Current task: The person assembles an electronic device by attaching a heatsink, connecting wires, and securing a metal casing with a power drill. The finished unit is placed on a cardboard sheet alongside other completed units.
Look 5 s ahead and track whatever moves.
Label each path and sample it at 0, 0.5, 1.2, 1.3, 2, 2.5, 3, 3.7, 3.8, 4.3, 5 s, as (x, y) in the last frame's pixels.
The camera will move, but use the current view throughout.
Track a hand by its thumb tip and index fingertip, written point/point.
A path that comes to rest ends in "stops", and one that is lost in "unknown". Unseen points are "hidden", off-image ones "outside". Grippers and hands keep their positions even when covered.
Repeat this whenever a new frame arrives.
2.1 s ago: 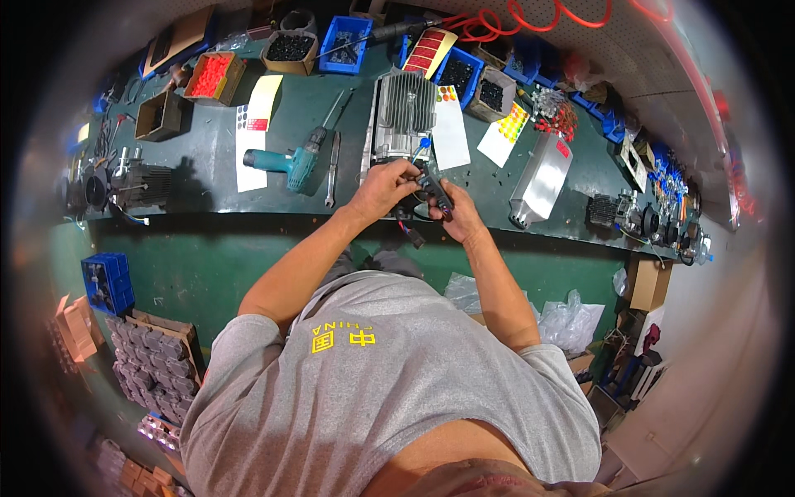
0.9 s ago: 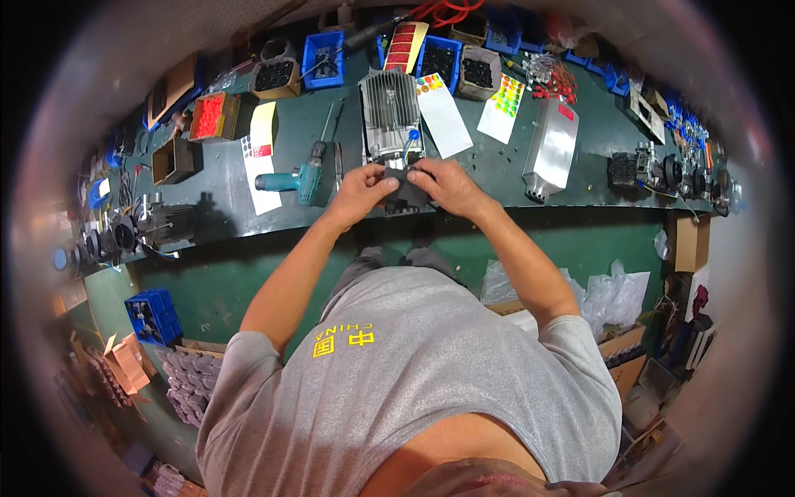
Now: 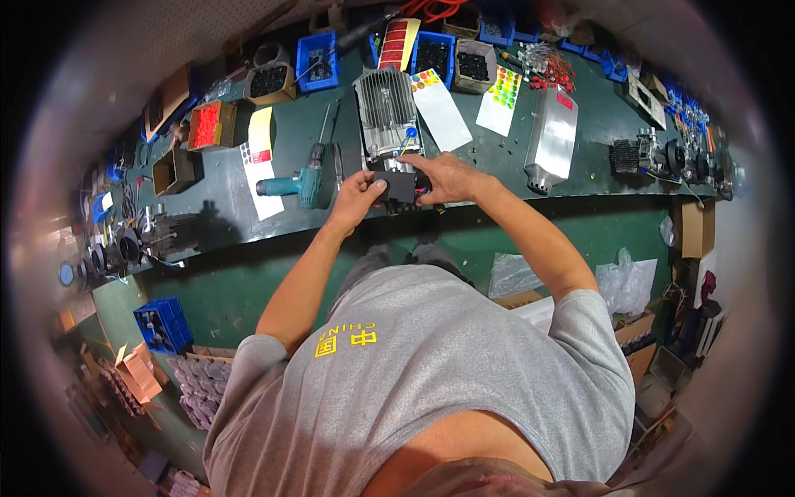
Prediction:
black plastic control module: (395, 188) (398, 182) (401, 167) stops
black cable with connector: (439, 181) (439, 181) (439, 181) (439, 181) (439, 181) (441, 165) (443, 168) (455, 198) (455, 198) (438, 206) (449, 200)
left hand: (383, 182)/(384, 179) (386, 176)/(386, 177) (391, 163)/(387, 174) stops
right hand: (423, 204)/(403, 159) (421, 198)/(411, 165) (416, 165)/(429, 169) (416, 164)/(426, 167) (415, 169)/(421, 163) (435, 179)/(432, 161) (442, 171)/(441, 169) (429, 166)/(434, 172) (427, 165)/(432, 172) stops

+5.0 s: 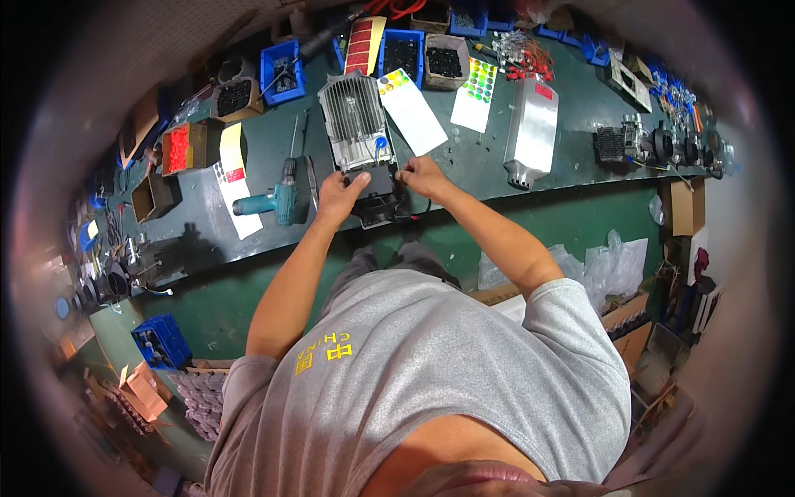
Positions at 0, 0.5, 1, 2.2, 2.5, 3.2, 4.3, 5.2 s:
teal cordless drill: (281, 201) (281, 201) (281, 201) (281, 201) (281, 201) (287, 201) (254, 245) (242, 236)
black cable with connector: (426, 206) (421, 204) (416, 208) (405, 174) (416, 187) stops
left hand: (367, 177)/(360, 181) (365, 179)/(357, 181) (365, 179)/(360, 179) (366, 178)/(359, 181) (335, 189)/(329, 193) (270, 209)/(275, 184) (278, 257)/(278, 249) (261, 247)/(266, 245)
right hand: (397, 175)/(403, 177) (399, 180)/(402, 179) (401, 180)/(404, 180) (403, 176)/(405, 175) (451, 164)/(457, 158) (454, 198)/(456, 195) (387, 175)/(382, 169) (378, 171)/(375, 162)

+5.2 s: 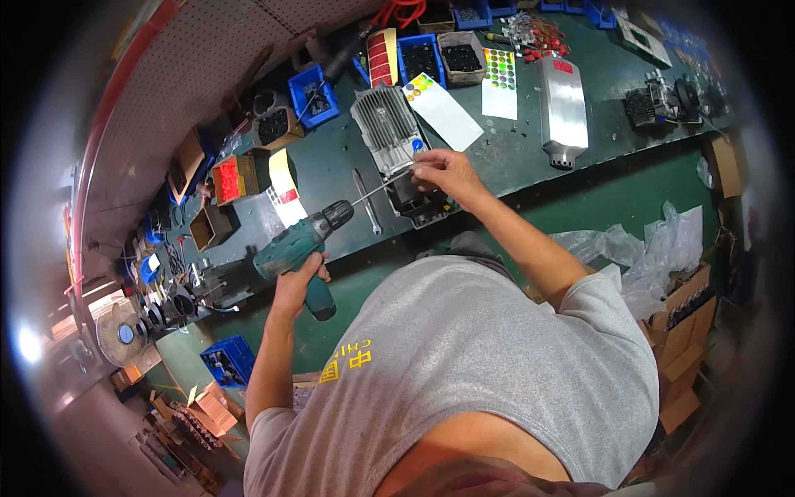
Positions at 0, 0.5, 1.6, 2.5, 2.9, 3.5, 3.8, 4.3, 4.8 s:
teal cordless drill: (298, 245) (303, 220) (372, 147) (305, 191) (343, 240) (339, 230) stops
left hand: (317, 254)/(323, 252) (323, 235)/(317, 229) (360, 182)/(360, 156) (325, 207)/(317, 171) (347, 253)/(338, 230) (337, 236)/(330, 217) (260, 193)/(252, 184) (247, 178)/(250, 178) (245, 179)/(245, 177)
right hand: (418, 170)/(415, 163) (403, 204)/(420, 172) (404, 204)/(416, 175) (409, 202)/(421, 173) (424, 201)/(424, 172) (418, 189)/(414, 169) (403, 178)/(413, 175) (417, 181)/(425, 179) (415, 184)/(422, 181)

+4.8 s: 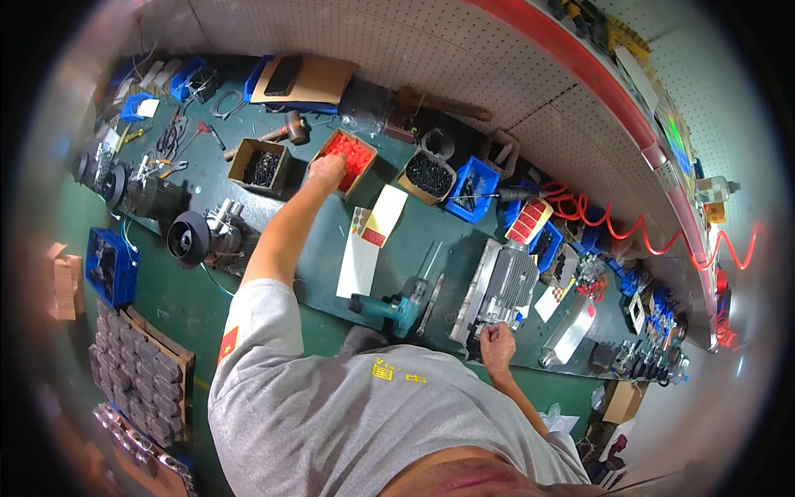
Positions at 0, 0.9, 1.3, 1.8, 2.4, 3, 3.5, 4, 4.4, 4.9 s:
left hand: (339, 168)/(339, 166) (340, 156)/(338, 151) (515, 315)/(516, 309) (519, 317)/(524, 310) (512, 312)/(509, 309) (515, 311)/(519, 298) (510, 305)/(510, 297) (504, 263)/(500, 263) (495, 255)/(493, 258) (496, 256)/(491, 254)
right hand: (485, 330)/(492, 333) (487, 324)/(492, 326) (518, 297)/(504, 302) (529, 315)/(521, 314) (519, 310)/(514, 312) (527, 308)/(521, 310) (518, 305)/(512, 305) (506, 260)/(503, 263) (497, 257)/(493, 254) (526, 258)/(513, 256)

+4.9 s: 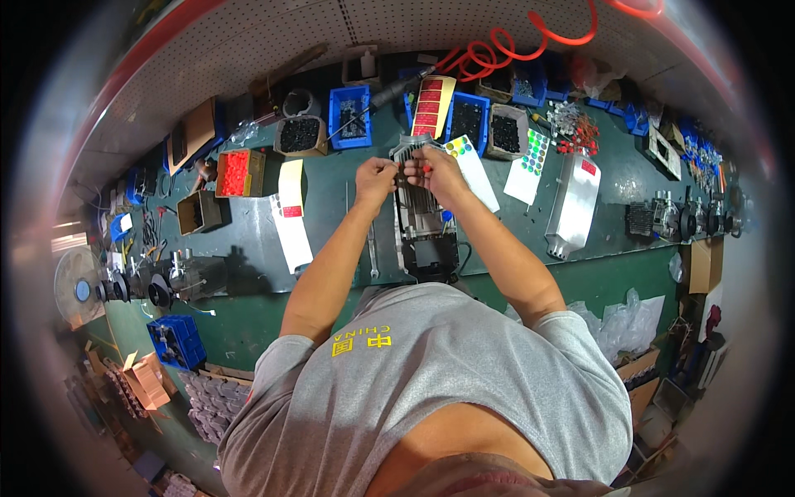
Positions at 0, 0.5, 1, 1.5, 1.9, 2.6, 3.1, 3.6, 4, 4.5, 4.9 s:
small red rubber cap: (426, 168) (430, 177) hidden hidden hidden hidden (443, 161) hidden hidden hidden hidden
left hand: (397, 165)/(394, 165) (424, 183)/(425, 173) (436, 200)/(435, 194) (438, 207)/(442, 197) (442, 205)/(444, 199) (443, 190)/(442, 197) (433, 160)/(439, 160) (435, 166)/(434, 159) (413, 204)/(413, 197) (420, 234)/(418, 219) (433, 232)/(434, 219)
right hand: (427, 148)/(414, 154) (450, 151)/(424, 158) (447, 185)/(432, 176) (444, 200)/(432, 195) (446, 196)/(443, 203) (455, 191)/(451, 192) (446, 158)/(444, 164) (445, 158)/(444, 161) (444, 156)/(442, 159) (437, 150)/(439, 147) (496, 234)/(494, 235)

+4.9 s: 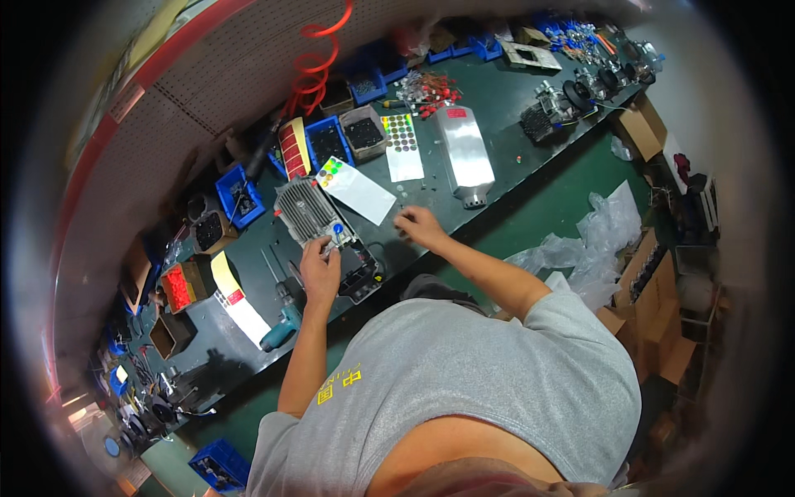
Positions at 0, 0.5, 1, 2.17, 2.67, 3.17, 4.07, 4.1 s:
silver metal casing with red label: (466, 153) (461, 155) (459, 163) (336, 242) (310, 244) (319, 243) stops
left hand: (333, 249)/(328, 238) (436, 234)/(435, 232) (466, 212)/(469, 219) (365, 325)/(365, 322) (347, 307)/(354, 308) (356, 300)/(359, 304) (367, 292)/(359, 299) (367, 293)/(359, 300)
right hand: (397, 220)/(398, 222) (472, 127)/(469, 124) (450, 107)/(444, 103) (323, 153)/(311, 146) (277, 170)/(268, 169) (285, 172)/(282, 167) (389, 283)/(384, 277) (391, 284)/(385, 276)

